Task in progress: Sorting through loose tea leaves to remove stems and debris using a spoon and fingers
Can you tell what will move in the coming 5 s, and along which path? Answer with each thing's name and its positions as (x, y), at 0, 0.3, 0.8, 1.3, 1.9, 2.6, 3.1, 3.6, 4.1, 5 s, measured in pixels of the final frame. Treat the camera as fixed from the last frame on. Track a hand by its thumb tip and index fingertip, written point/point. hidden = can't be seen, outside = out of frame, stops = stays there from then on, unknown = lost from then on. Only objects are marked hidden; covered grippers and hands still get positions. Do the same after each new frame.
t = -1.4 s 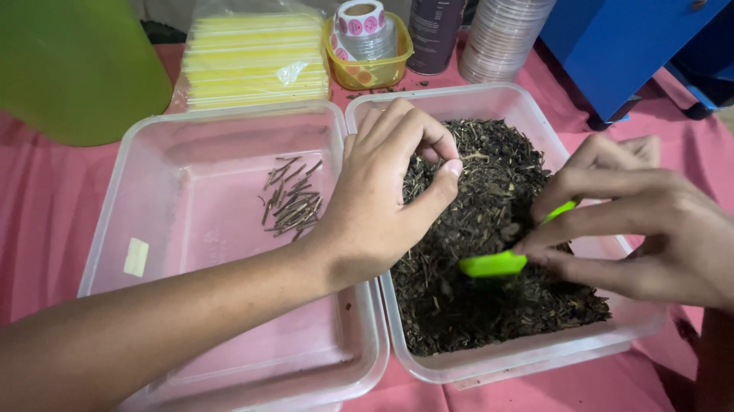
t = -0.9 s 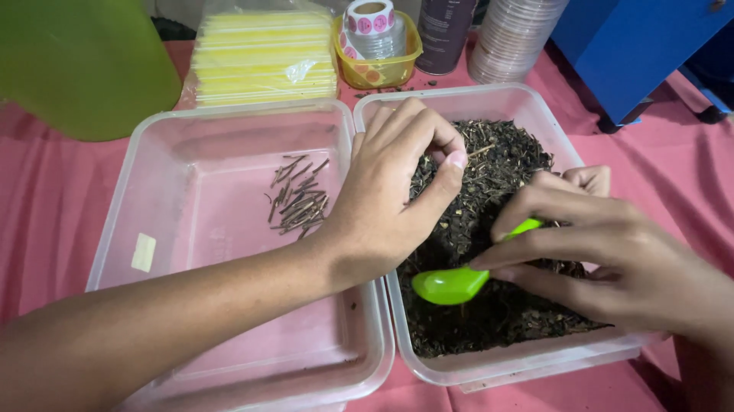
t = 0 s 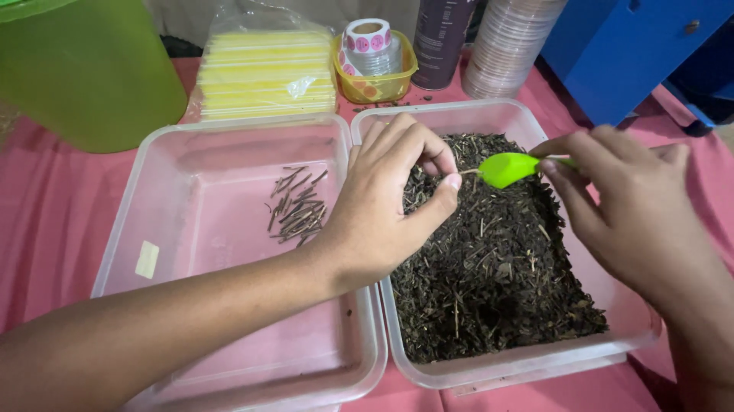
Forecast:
green plastic spoon: (523, 166) (515, 173) (519, 243) (515, 216) (529, 249) (513, 189) (519, 167) (525, 138) (542, 135) (512, 155)
thin tea stem: (468, 172) (468, 174) (463, 162) (466, 155) (471, 162) (470, 163) (466, 167) (466, 154) stops
left hand: (455, 180)/(447, 177) (452, 183)/(446, 177) (452, 159)/(444, 176) (453, 161)/(444, 172) (454, 166)/(448, 166) (454, 165)/(446, 173) (448, 160)/(440, 171) (449, 165)/(444, 161) stops
right hand: (545, 169)/(544, 163) (536, 182)/(536, 172) (546, 241)/(520, 229) (555, 198)/(530, 204) (562, 227)/(530, 219) (554, 176)/(525, 177) (548, 162)/(540, 149) (591, 136)/(573, 116) (598, 131)/(584, 115) (551, 164)/(543, 138)

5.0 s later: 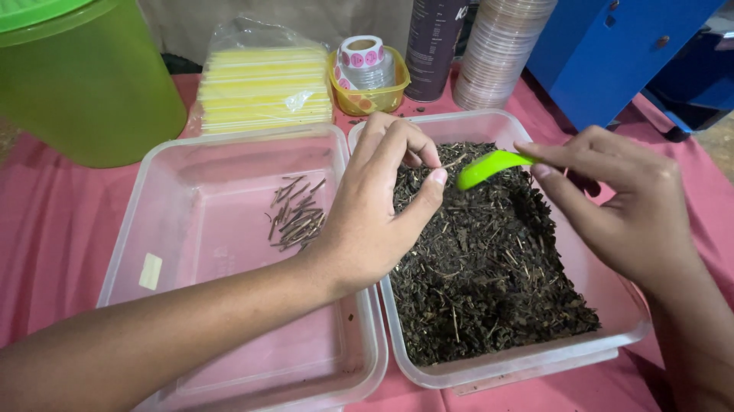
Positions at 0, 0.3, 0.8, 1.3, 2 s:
green plastic spoon: (498, 161) (502, 210) (479, 192) (551, 215) (509, 179)
thin tea stem: (453, 162) (451, 161) (458, 180) (453, 194) (459, 166)
left hand: (438, 171)/(433, 171) (436, 172)/(432, 171) (442, 173)/(434, 179) (443, 169)/(432, 186) (445, 173)/(431, 176)
right hand: (535, 170)/(526, 145) (539, 203)/(516, 192) (517, 204)/(488, 188) (579, 179)/(555, 193) (540, 180)/(521, 166)

